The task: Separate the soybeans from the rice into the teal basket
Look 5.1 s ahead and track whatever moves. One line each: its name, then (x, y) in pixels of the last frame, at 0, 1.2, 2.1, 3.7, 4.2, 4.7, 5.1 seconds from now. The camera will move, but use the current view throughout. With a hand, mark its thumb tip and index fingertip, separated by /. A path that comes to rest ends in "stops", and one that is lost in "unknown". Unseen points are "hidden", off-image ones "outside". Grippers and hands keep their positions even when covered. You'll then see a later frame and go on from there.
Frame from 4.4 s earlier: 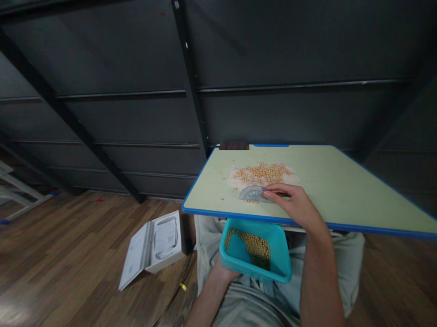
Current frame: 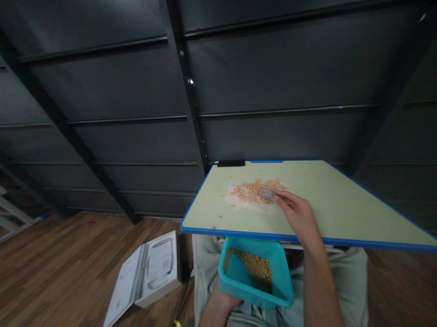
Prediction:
clear plastic protractor: (266, 194) (261, 200) (259, 203) (253, 210) (252, 210) (251, 216) (250, 220)
right hand: (274, 196)/(271, 193) (271, 199)/(267, 195) (270, 200)/(266, 196) (263, 207)/(262, 208) (263, 209)/(261, 211) (260, 214)/(260, 216) (260, 217)/(260, 218)

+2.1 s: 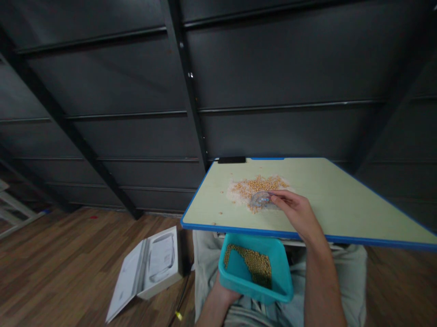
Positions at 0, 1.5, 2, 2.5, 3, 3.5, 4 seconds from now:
clear plastic protractor: (260, 200) (254, 206) (253, 207) (252, 212) stops
right hand: (271, 197)/(268, 193) (264, 204)/(263, 205) (264, 206)/(262, 207) (261, 211)/(261, 212) stops

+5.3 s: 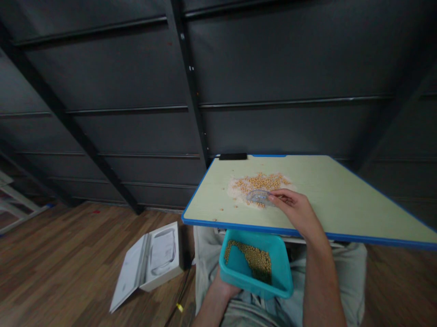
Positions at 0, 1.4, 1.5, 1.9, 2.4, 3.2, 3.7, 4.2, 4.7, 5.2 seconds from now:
clear plastic protractor: (259, 196) (253, 207) (253, 211) (256, 198) (255, 202) (251, 203) (239, 215) (242, 208) (243, 197) (244, 201)
right hand: (269, 198)/(267, 197) (265, 206)/(263, 206) (264, 207)/(262, 208) (269, 198)/(266, 196) (267, 200)/(264, 200) (262, 202)/(259, 202) (249, 213)/(247, 214) (251, 207)/(250, 208) (256, 201)/(251, 199) (257, 199)/(252, 198)

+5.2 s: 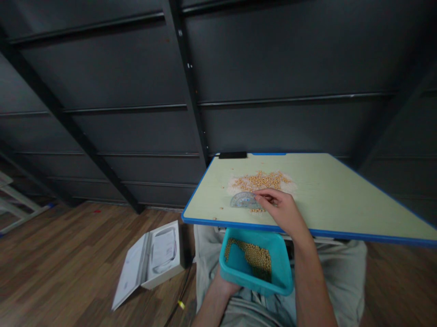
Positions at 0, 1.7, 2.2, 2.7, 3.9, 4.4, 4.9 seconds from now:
clear plastic protractor: (244, 200) (244, 200) (250, 193) (246, 199) (239, 211) (239, 215) (248, 196)
left hand: (240, 252)/(247, 258) (241, 252)/(249, 259) (242, 254)/(246, 256) (242, 249)/(250, 257) (239, 246)/(245, 248) unknown
right hand: (257, 197)/(252, 197) (254, 201)/(252, 201) (261, 194)/(259, 192) (256, 199)/(254, 197) (250, 209)/(249, 209) (250, 214)/(248, 213) (259, 195)/(257, 196)

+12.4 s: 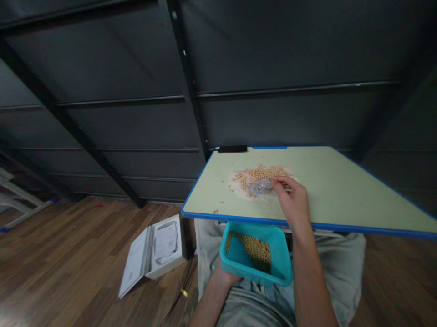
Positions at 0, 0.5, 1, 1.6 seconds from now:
clear plastic protractor: (261, 187) (258, 191) (257, 192) (250, 192)
right hand: (273, 182)/(269, 181) (270, 183)/(266, 184) (267, 185)/(264, 185) (261, 189)/(257, 188)

